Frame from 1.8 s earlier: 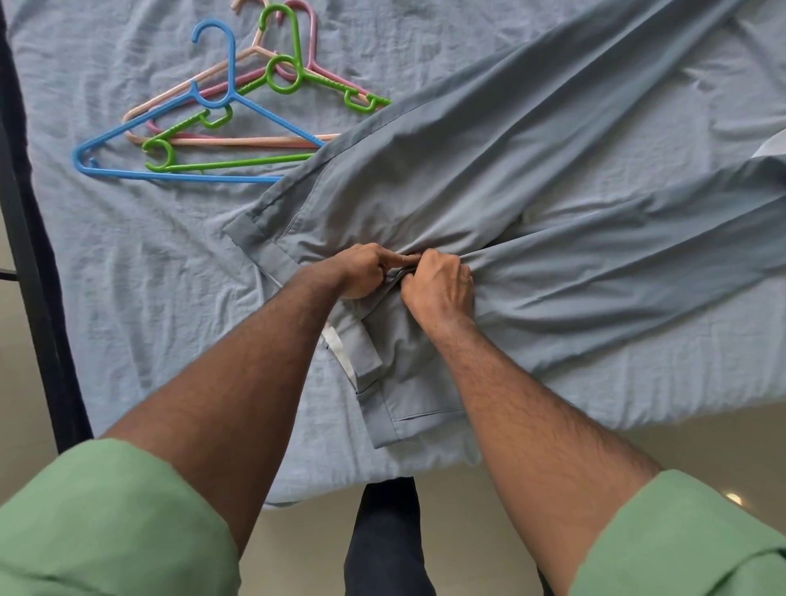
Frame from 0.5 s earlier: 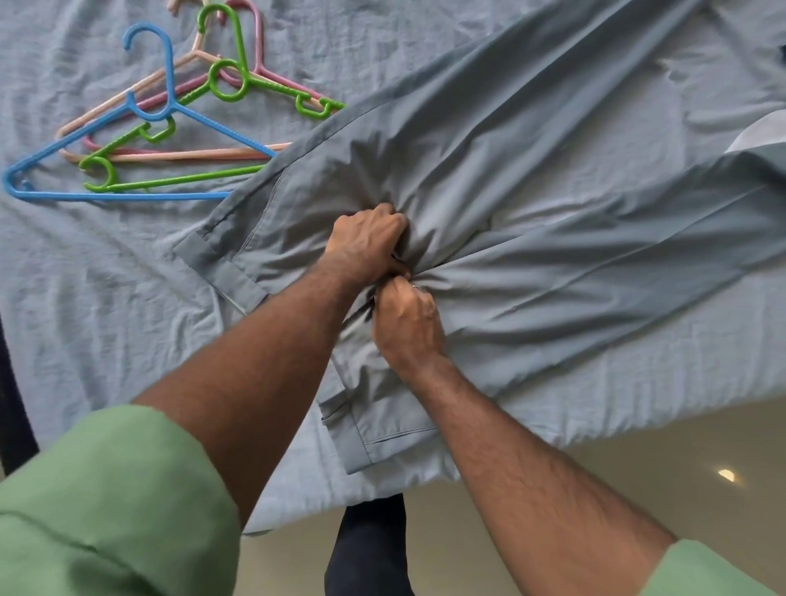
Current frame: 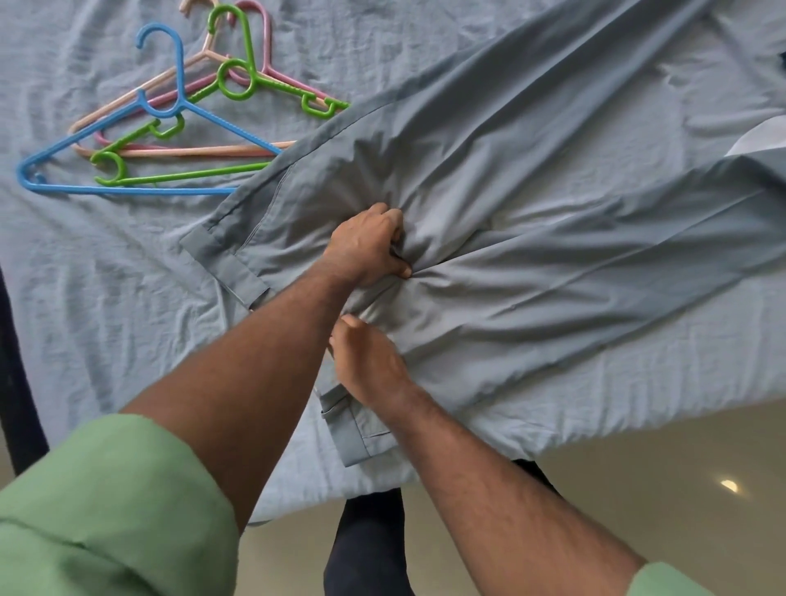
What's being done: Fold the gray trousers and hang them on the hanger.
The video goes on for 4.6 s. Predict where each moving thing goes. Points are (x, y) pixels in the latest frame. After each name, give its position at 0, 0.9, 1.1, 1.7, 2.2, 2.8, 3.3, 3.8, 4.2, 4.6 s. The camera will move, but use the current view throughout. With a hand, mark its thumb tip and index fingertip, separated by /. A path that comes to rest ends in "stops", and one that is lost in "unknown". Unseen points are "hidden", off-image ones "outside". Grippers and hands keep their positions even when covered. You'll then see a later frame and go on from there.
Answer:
gray trousers: (473, 215) (448, 265) (423, 267) (414, 274) (467, 252) (649, 207) (678, 93) (719, 76) (781, 247) (770, 226)
left hand: (409, 275)/(395, 239) (252, 288)/(252, 300) (196, 315)/(195, 327) (346, 310)/(323, 306) (656, 265)/(648, 237) outside outside outside outside outside
right hand: (342, 340)/(336, 337) (336, 463)/(304, 417) (272, 499)/(240, 456) (380, 374)/(376, 322) (785, 279)/(781, 262) outside outside outside outside outside

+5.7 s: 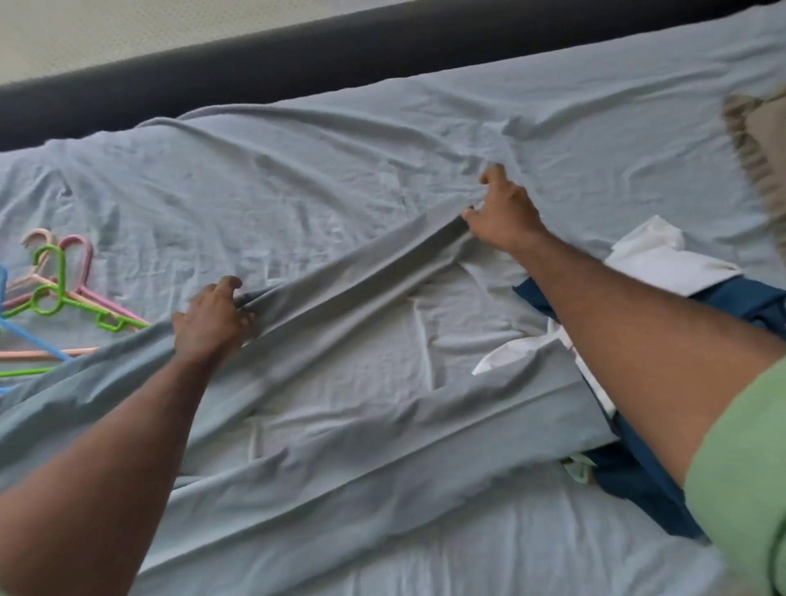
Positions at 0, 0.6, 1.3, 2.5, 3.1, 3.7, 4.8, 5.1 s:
gray trousers: (264, 442) (250, 436) (348, 417) (335, 387) (257, 422) (218, 547) (257, 532) (173, 557)
left hand: (250, 319)/(237, 288) (264, 298)/(262, 291) (425, 247)/(415, 251) (383, 226)/(366, 214) (286, 294)/(276, 293) (327, 494)/(325, 506) (370, 503)/(353, 514) (287, 495)/(275, 504)
right hand: (464, 211)/(481, 187) (441, 251)/(449, 243) (480, 273)/(480, 266) (484, 211)/(481, 192) (473, 211)/(460, 207) (593, 380)/(570, 368) (588, 443)/(572, 443) (456, 458)/(443, 461)

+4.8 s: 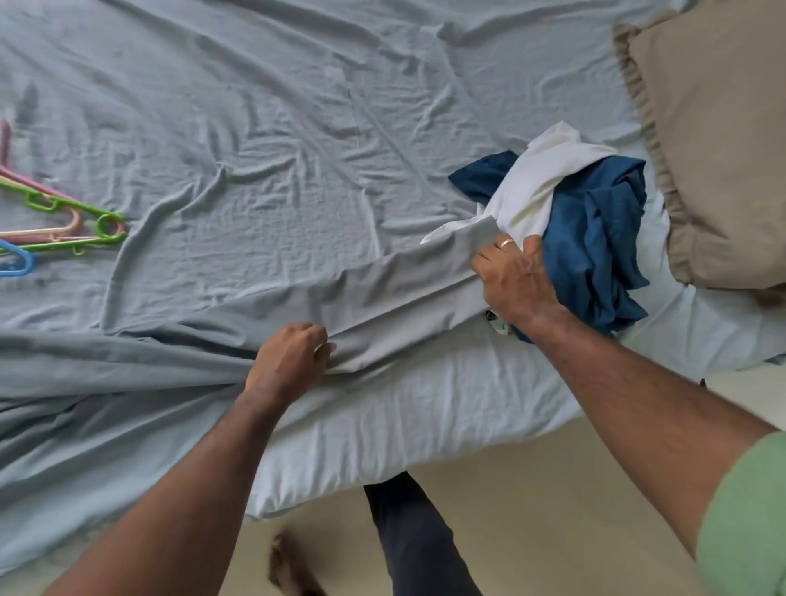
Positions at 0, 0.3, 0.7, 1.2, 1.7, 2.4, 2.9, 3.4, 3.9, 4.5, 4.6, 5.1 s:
gray trousers: (227, 362) (145, 390) (151, 418) (44, 434) (62, 454) (101, 442) (129, 434) (161, 402) (229, 355) (283, 336) (287, 334) (290, 336)
left hand: (329, 347)/(314, 356) (253, 338)/(242, 348) outside outside outside outside outside (182, 418)/(172, 403) (342, 342)/(346, 297) (386, 340)/(398, 290) stops
right hand: (503, 268)/(492, 278) (402, 290)/(390, 298) (96, 364)/(91, 359) outside outside (74, 534)/(48, 532) (77, 523)/(85, 508) (293, 384)/(291, 381) (476, 263)/(495, 248) (498, 250)/(510, 239) (485, 256)/(504, 246) (487, 248)/(494, 244)

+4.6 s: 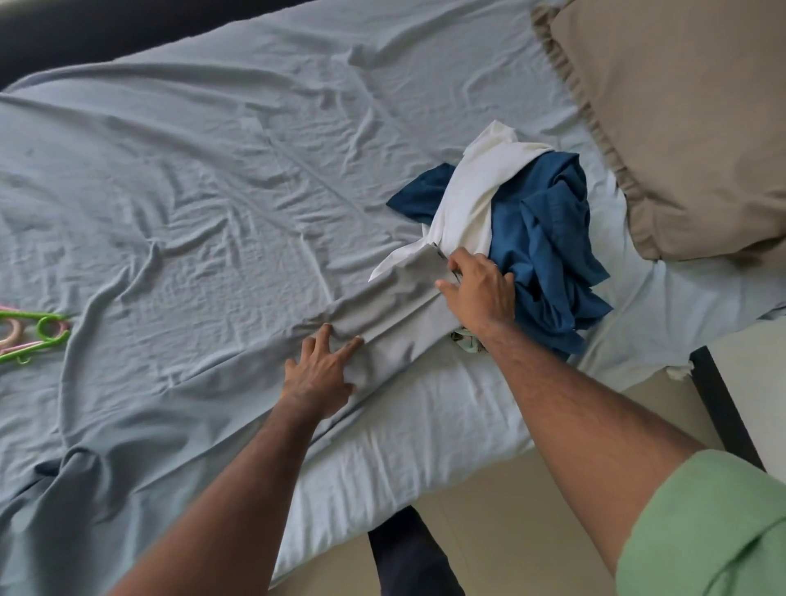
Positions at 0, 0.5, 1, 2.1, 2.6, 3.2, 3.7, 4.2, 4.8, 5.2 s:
gray trousers: (246, 406) (246, 408) (247, 404) (71, 559) (64, 576) (99, 536) (96, 540) outside outside outside
left hand: (356, 385)/(361, 331) (357, 384)/(363, 330) (354, 388)/(364, 331) outside outside outside outside/(11, 525) outside outside outside
right hand: (437, 282)/(454, 269) (438, 273)/(446, 266) (434, 285)/(459, 277) outside outside (152, 506)/(143, 455) (102, 526)/(121, 481) outside outside outside

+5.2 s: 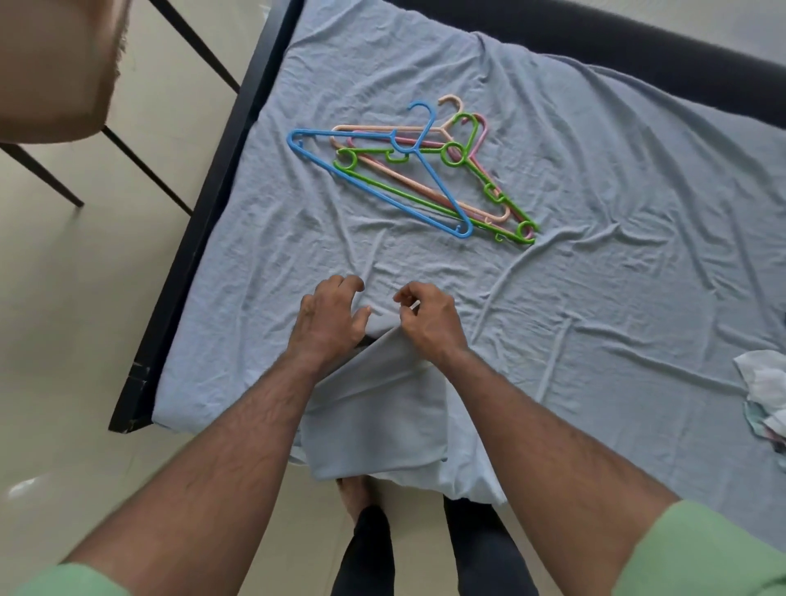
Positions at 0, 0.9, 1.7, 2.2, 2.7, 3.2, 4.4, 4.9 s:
gray trousers: (378, 399) (383, 392) (383, 392) (383, 386) (391, 382) (388, 381) (395, 385) (354, 396)
blue plastic hanger: (391, 170) (391, 168) (298, 254) (203, 399) (261, 422) (264, 408) (271, 401) (252, 398)
left hand: (368, 307)/(360, 288) (400, 250)/(393, 243) (312, 239)/(287, 230) (159, 402)/(182, 394) (232, 434)/(239, 425) (230, 418)/(240, 411) (234, 398)/(250, 391) (206, 396)/(225, 390)
right hand: (407, 307)/(395, 302) (464, 209)/(458, 196) (401, 228)/(389, 224) (293, 425)/(341, 404) (328, 405)/(356, 374) (376, 388)/(363, 383) (405, 393)/(407, 370) (261, 412)/(267, 385)

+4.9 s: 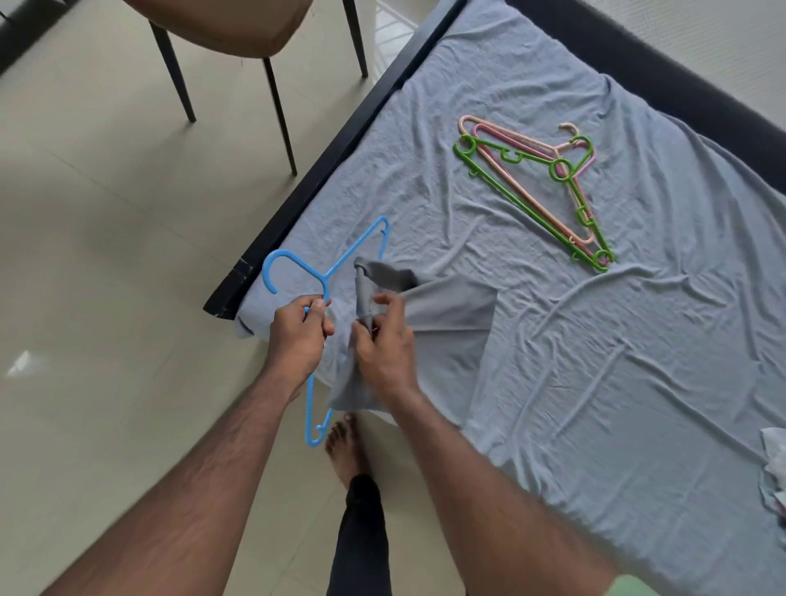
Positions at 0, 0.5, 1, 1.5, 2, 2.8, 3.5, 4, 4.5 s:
gray trousers: (424, 347) (393, 337) (387, 339) (381, 344) (311, 355) outside hidden hidden hidden
blue plastic hanger: (338, 320) (324, 324) (347, 329) (371, 326) (389, 323) hidden hidden hidden hidden
left hand: (316, 298)/(329, 300) (327, 315)/(336, 312) (332, 337)/(304, 331) (305, 340)/(313, 356) (191, 362)/(194, 385) outside unknown
right hand: (360, 325)/(371, 305) (330, 335)/(319, 319) (338, 320)/(335, 325) (376, 311)/(366, 317) (394, 302)/(388, 311) unknown

